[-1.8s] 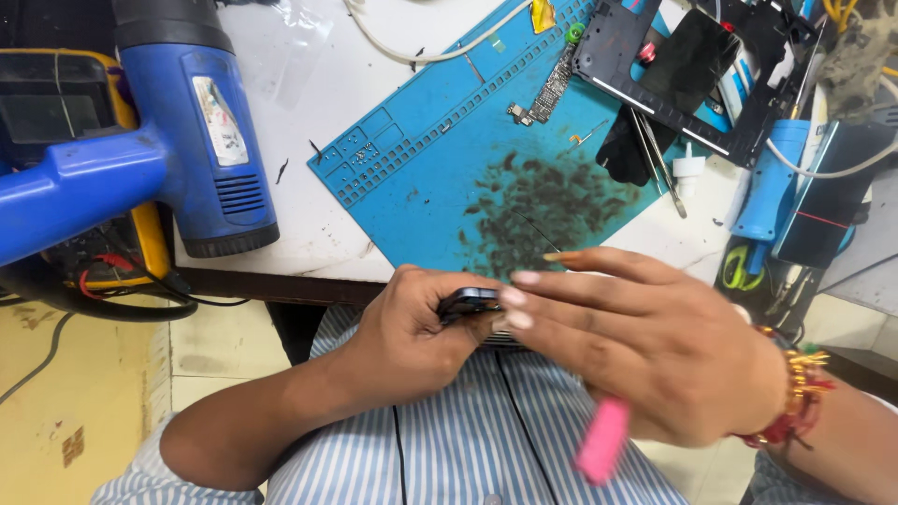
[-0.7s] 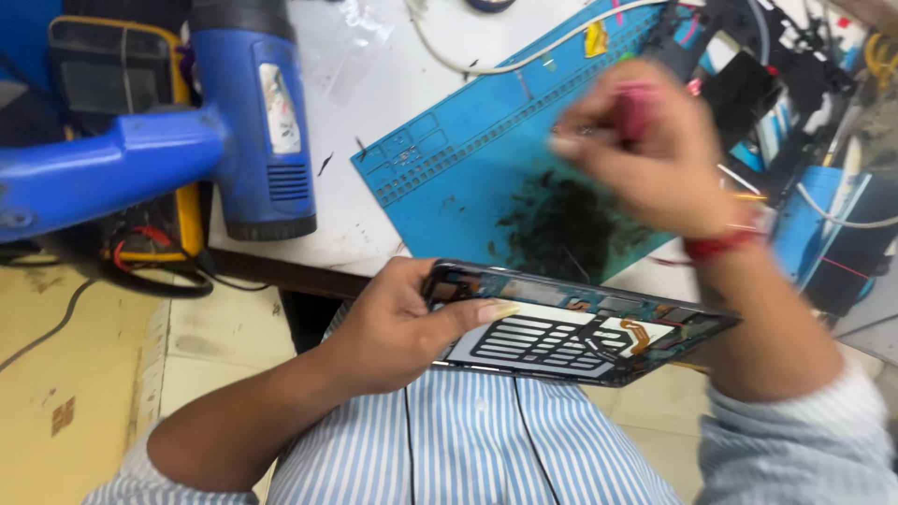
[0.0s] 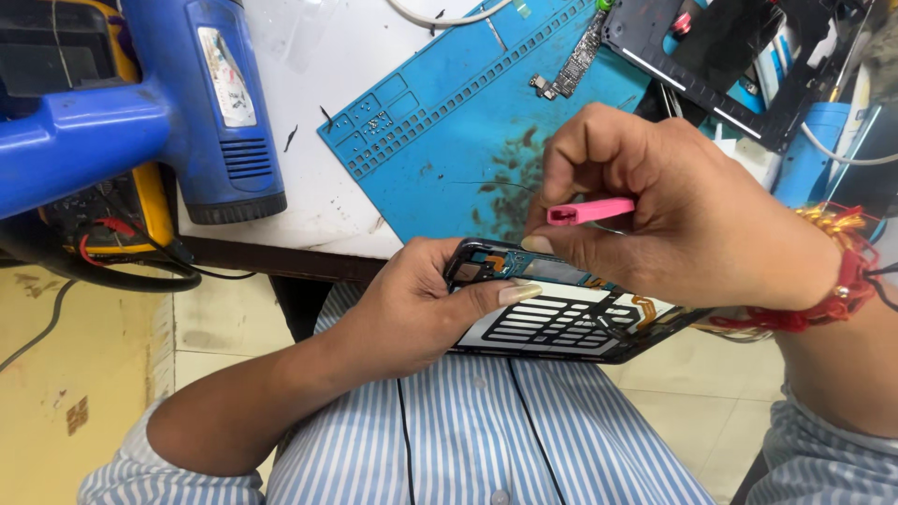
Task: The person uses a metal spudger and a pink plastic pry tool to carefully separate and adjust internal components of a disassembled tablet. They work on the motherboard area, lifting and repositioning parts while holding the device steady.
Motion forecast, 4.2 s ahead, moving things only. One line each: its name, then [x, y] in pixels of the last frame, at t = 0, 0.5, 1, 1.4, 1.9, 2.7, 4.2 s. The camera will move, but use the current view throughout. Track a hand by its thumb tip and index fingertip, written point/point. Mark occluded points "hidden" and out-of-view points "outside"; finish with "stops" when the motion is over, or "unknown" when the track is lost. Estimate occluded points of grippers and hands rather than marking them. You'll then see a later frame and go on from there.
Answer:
opened tablet: [568, 309] [556, 309] [555, 300] [539, 262] [553, 242] [551, 235] [551, 235]
pink blade pry tool: [589, 212] [624, 251] [627, 251] [570, 205] [672, 162] [585, 176] [578, 182]
left hand: [514, 291]/[535, 290] [517, 293]/[536, 285] [513, 280]/[530, 273] [509, 228]/[523, 217] [479, 259]/[459, 200] [490, 198]/[478, 165] [489, 198]/[479, 168]
right hand: [543, 249]/[563, 204] [559, 259]/[568, 211] [565, 249]/[557, 207] [571, 202]/[555, 181] [630, 140]/[603, 137] [535, 186]/[540, 154] [532, 189]/[540, 164]

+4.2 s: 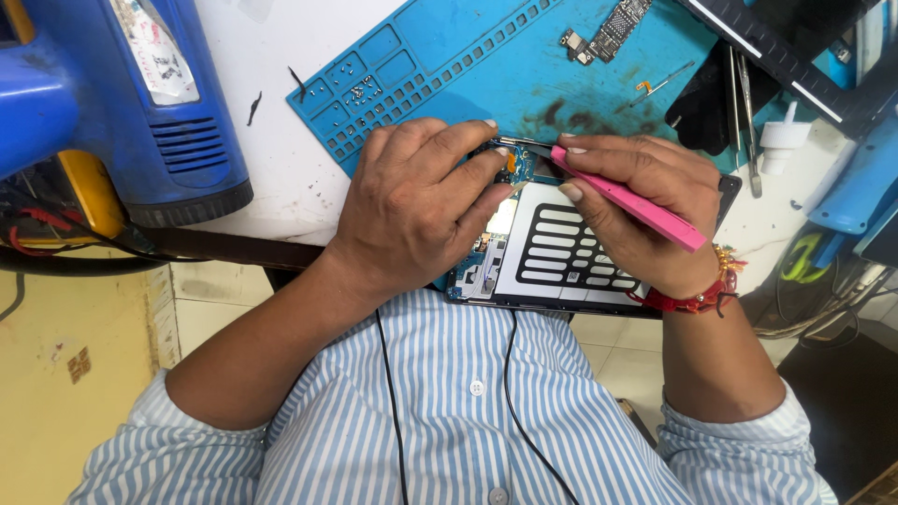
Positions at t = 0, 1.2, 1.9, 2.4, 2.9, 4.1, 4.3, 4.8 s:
pink blade pry tool: [624, 196] [740, 186] outside stops
thin button flex strip with orange tab: [659, 83] [659, 83] [652, 75] [600, 113] [550, 149] [549, 149] [552, 144] [549, 141]
left hand: [507, 193]/[497, 156] [506, 191]/[495, 157] [500, 193]/[492, 151] [500, 198]/[491, 152] [505, 200]/[493, 147] [526, 219]/[509, 135] stops
right hand: [560, 184]/[573, 155] [682, 158]/[674, 151] [703, 93]/[709, 63] [663, 117]/[689, 104] [577, 173]/[603, 166] [592, 149]/[612, 137] [597, 145]/[617, 140] [588, 141]/[613, 139]

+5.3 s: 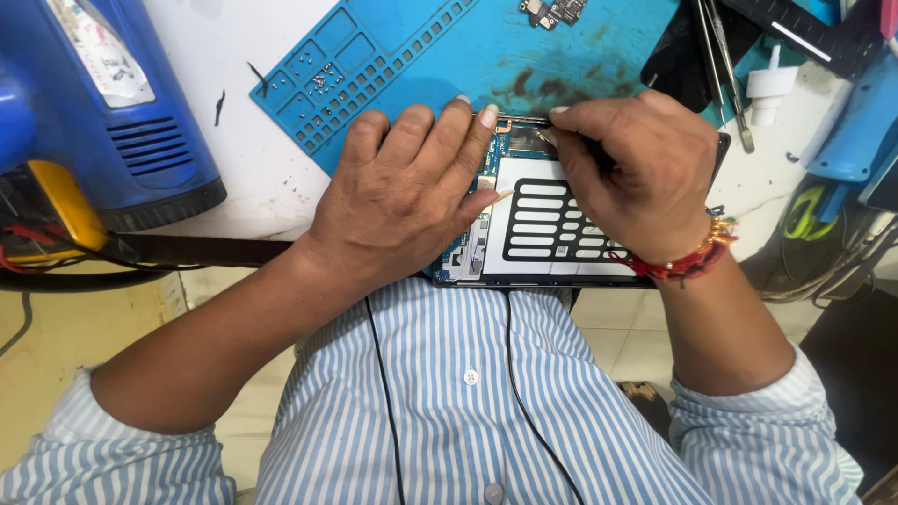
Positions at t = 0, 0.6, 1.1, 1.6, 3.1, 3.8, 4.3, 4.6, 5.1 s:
metal tweezers: [707, 59] [707, 59] [736, 39] [827, 78] [679, 144] [770, 139] [619, 121] [590, 131] [577, 130]
left hand: [495, 191]/[480, 109] [528, 141]/[527, 110] [514, 133]/[513, 126] [508, 136]/[508, 131] [505, 135]/[505, 133] [516, 148]/[514, 120] [509, 156]/[504, 109] [500, 154]/[492, 107] [486, 132]/[496, 110]
right hand: [564, 130]/[567, 119] [571, 132]/[607, 114] [737, 93]/[753, 75] [731, 116]/[778, 65] [594, 139]/[633, 118] [733, 125]/[705, 121] [575, 139]/[596, 118] [579, 139]/[590, 127] [573, 135]/[592, 122]

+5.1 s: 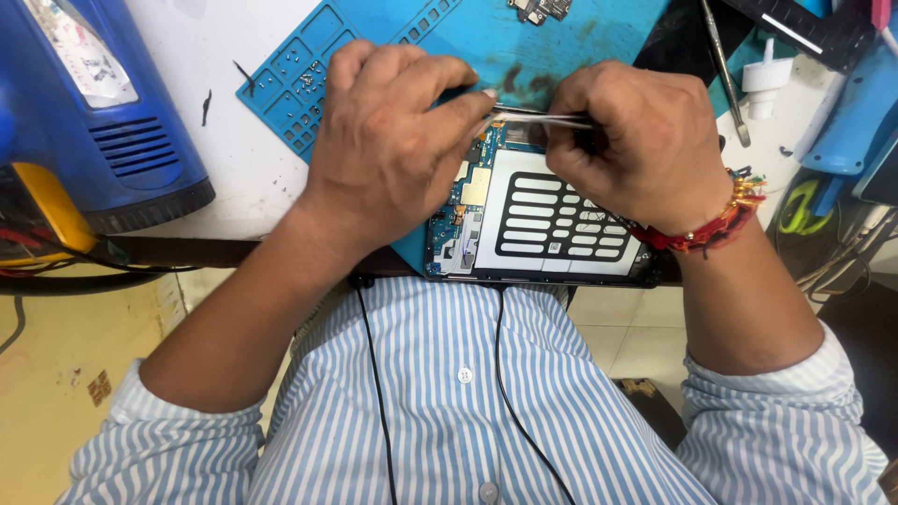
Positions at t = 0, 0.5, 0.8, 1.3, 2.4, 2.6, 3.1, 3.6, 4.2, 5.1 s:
metal tweezers: [550, 119] [605, 104] [558, 120] [575, 105] [539, 95] [543, 100] [611, 60] [575, 57] [524, 58] [497, 59]
thin button flex strip with orange tab: [518, 112] [516, 111] [515, 112] [517, 109] [516, 110] [516, 109] [517, 109] [511, 110] [500, 103] [503, 103]
left hand: [470, 126]/[480, 103] [452, 104]/[475, 104] [458, 107]/[474, 104] [460, 123]/[462, 99] [485, 161]/[476, 105] [500, 173]/[481, 100] [496, 176]/[470, 105] [486, 174]/[468, 101] [478, 167]/[463, 105] [481, 166]/[468, 103]
right hand: [558, 127]/[575, 114] [580, 111]/[593, 95] [541, 123]/[561, 105] [549, 112]/[568, 101] [539, 114]/[552, 94] [539, 119]/[545, 77] [563, 106]/[590, 89] [544, 105]/[582, 105] [524, 86]/[523, 71] [515, 93]/[498, 48]

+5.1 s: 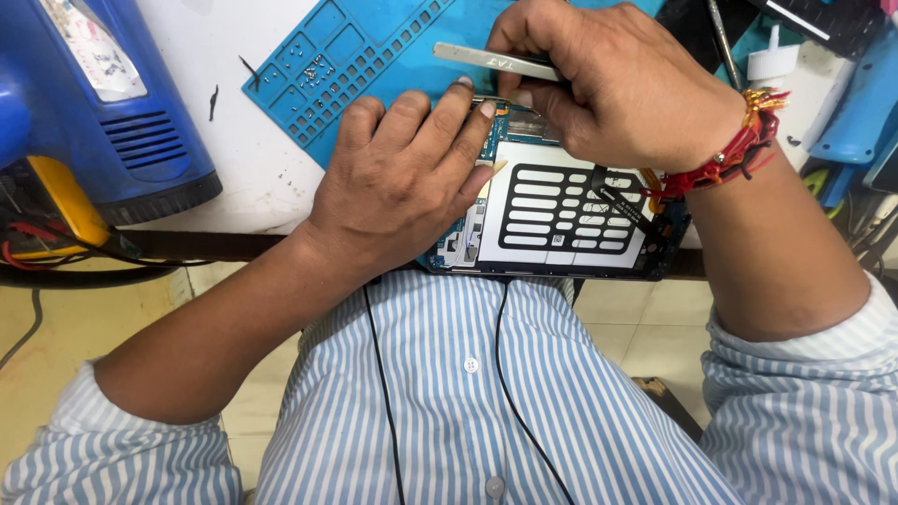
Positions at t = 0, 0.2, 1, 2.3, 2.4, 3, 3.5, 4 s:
opened tablet: [558, 192] [558, 192] [558, 192] [558, 192] [558, 192] [558, 192] [571, 210] [546, 203]
metal tweezers: [505, 62] [507, 61] [586, 63] [610, 94] [582, 156] [533, 161] [641, 166] [654, 157]
left hand: [489, 167]/[476, 105] [489, 168]/[476, 107] [488, 174]/[491, 94] [495, 182]/[491, 106] [496, 180]/[489, 119] [495, 178]/[482, 127] [477, 224]/[465, 192] [453, 314]/[460, 290]
right hand: [522, 95]/[507, 51] [522, 95]/[505, 50] [569, 108]/[589, 75] [581, 121]/[600, 90] [577, 151]/[583, 121] [557, 170]/[557, 120] [630, 162]/[647, 127] [650, 176]/[659, 148]

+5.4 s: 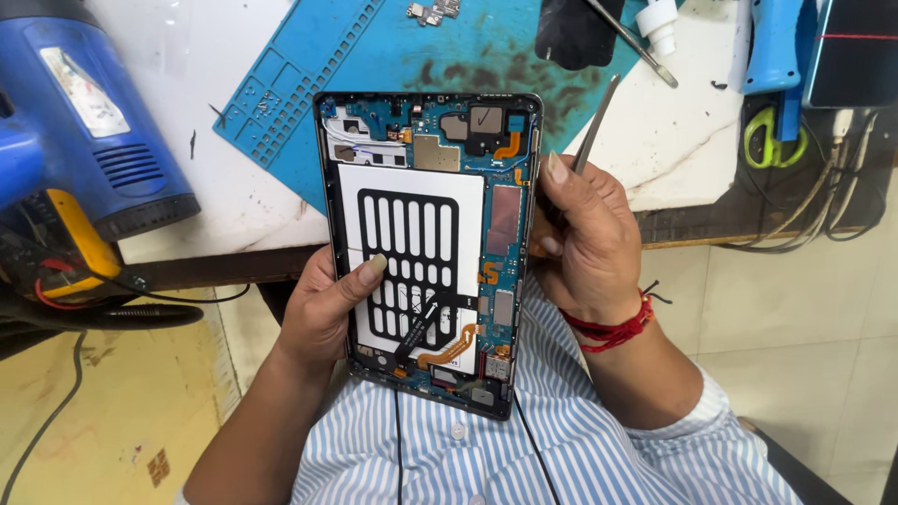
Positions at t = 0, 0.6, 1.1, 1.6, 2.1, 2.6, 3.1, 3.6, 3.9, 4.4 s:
opened tablet: [427, 252] [427, 250] [428, 251] [421, 250] [432, 255] [388, 201] [270, 184] [243, 195] [267, 204] [349, 211]
metal tweezers: [592, 133] [616, 138] [616, 133] [630, 147] [630, 169] [626, 84] [698, 96] [441, 193] [432, 220] [550, 87]
left hand: [375, 265]/[398, 250] [377, 275]/[396, 260] [376, 273]/[394, 257] [372, 275]/[389, 263] [376, 283]/[394, 269] [353, 240]/[370, 226] [244, 212]/[266, 192] [214, 228]/[239, 204] [237, 238]/[257, 217] [324, 262]/[335, 245]
right hand: [567, 161]/[534, 195] [573, 169]/[543, 177] [573, 172]/[544, 181] [559, 204]/[554, 173] [554, 217]/[582, 189] [587, 103]/[580, 91] [644, 111]/[642, 104] [459, 208]/[450, 179] [458, 215]/[451, 190] [494, 132]/[523, 101]

